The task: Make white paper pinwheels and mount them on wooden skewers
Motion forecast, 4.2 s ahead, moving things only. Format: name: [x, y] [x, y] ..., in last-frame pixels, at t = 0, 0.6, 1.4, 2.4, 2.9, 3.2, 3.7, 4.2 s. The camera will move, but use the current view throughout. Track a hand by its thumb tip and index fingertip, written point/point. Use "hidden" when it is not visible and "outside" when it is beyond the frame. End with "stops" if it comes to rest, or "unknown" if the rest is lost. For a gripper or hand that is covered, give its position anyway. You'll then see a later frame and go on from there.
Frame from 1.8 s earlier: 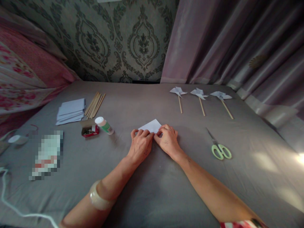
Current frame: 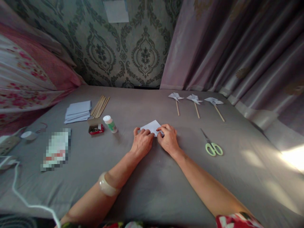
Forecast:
left hand: [152, 137]/[154, 137] [151, 140]/[153, 142] [150, 141]/[151, 144] [153, 139]/[155, 139] [152, 138]/[152, 142] [150, 136]/[151, 137] stops
right hand: [160, 133]/[156, 131] [158, 135]/[152, 132] [161, 130]/[157, 128] [162, 131]/[160, 131] [163, 136]/[156, 131] [161, 138]/[155, 134] [158, 135]/[156, 134] [156, 137]/[155, 138]

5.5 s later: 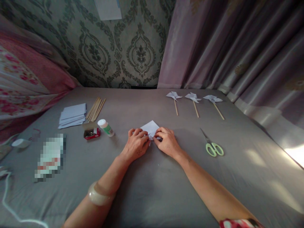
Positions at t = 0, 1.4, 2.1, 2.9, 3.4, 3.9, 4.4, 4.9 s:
right hand: [154, 138]/[154, 140] [155, 134]/[155, 135] [155, 134]/[155, 135] [155, 134]/[155, 136] [155, 133]/[155, 136] [155, 133]/[155, 136] [160, 135]/[155, 134] [156, 136]/[151, 136]

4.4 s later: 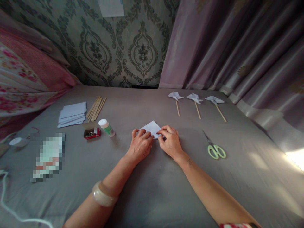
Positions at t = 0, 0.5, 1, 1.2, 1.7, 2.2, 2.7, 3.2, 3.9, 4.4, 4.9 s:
left hand: [152, 141]/[155, 139] [152, 140]/[154, 139] [152, 141]/[155, 138] [152, 140]/[155, 139] [147, 134]/[149, 135] [144, 132]/[146, 134] [144, 134]/[146, 135] [145, 135]/[145, 136] [148, 136]/[146, 139] [149, 136]/[148, 136] [139, 130]/[141, 129]
right hand: [161, 135]/[156, 134] [158, 137]/[153, 136] [157, 137]/[153, 138] [156, 137]/[153, 137] [160, 135]/[153, 133] [156, 136]/[153, 134] [155, 137]/[152, 136] [160, 134]/[153, 133] [172, 121]/[171, 125] [173, 122]/[167, 124] [163, 134]/[154, 129]

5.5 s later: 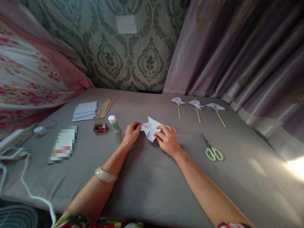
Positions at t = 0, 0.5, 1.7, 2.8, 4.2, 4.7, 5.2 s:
left hand: [140, 126]/[142, 125] [144, 130]/[146, 127] [148, 143]/[151, 143] [147, 143]/[150, 145] [149, 143]/[152, 143] [149, 143]/[153, 143] [150, 139]/[151, 142]

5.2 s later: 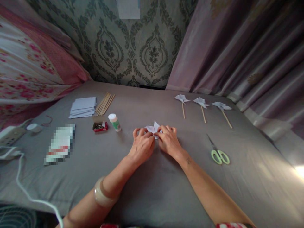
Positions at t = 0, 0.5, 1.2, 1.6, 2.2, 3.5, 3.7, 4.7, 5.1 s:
left hand: [153, 140]/[155, 142] [144, 130]/[145, 132] [143, 130]/[145, 130] [143, 130]/[145, 131] [147, 132]/[147, 135] [143, 130]/[145, 129] [144, 128]/[145, 127] [146, 128]/[150, 125] [146, 130]/[151, 123]
right hand: [159, 136]/[152, 136] [158, 136]/[151, 138] [161, 135]/[155, 132] [157, 138]/[153, 137] [157, 138]/[154, 139] [166, 135]/[160, 130] [164, 138]/[157, 133] [158, 142]/[156, 142] [158, 142]/[157, 142]

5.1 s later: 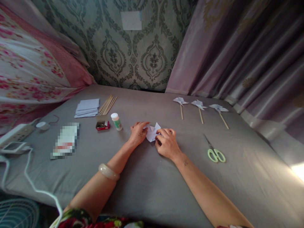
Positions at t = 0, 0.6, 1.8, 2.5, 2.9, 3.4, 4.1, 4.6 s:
left hand: [146, 129]/[150, 123] [150, 136]/[152, 138] [150, 142]/[152, 144] [149, 143]/[154, 141] stops
right hand: [157, 140]/[155, 141] [154, 140]/[155, 142] [156, 135]/[156, 138] stops

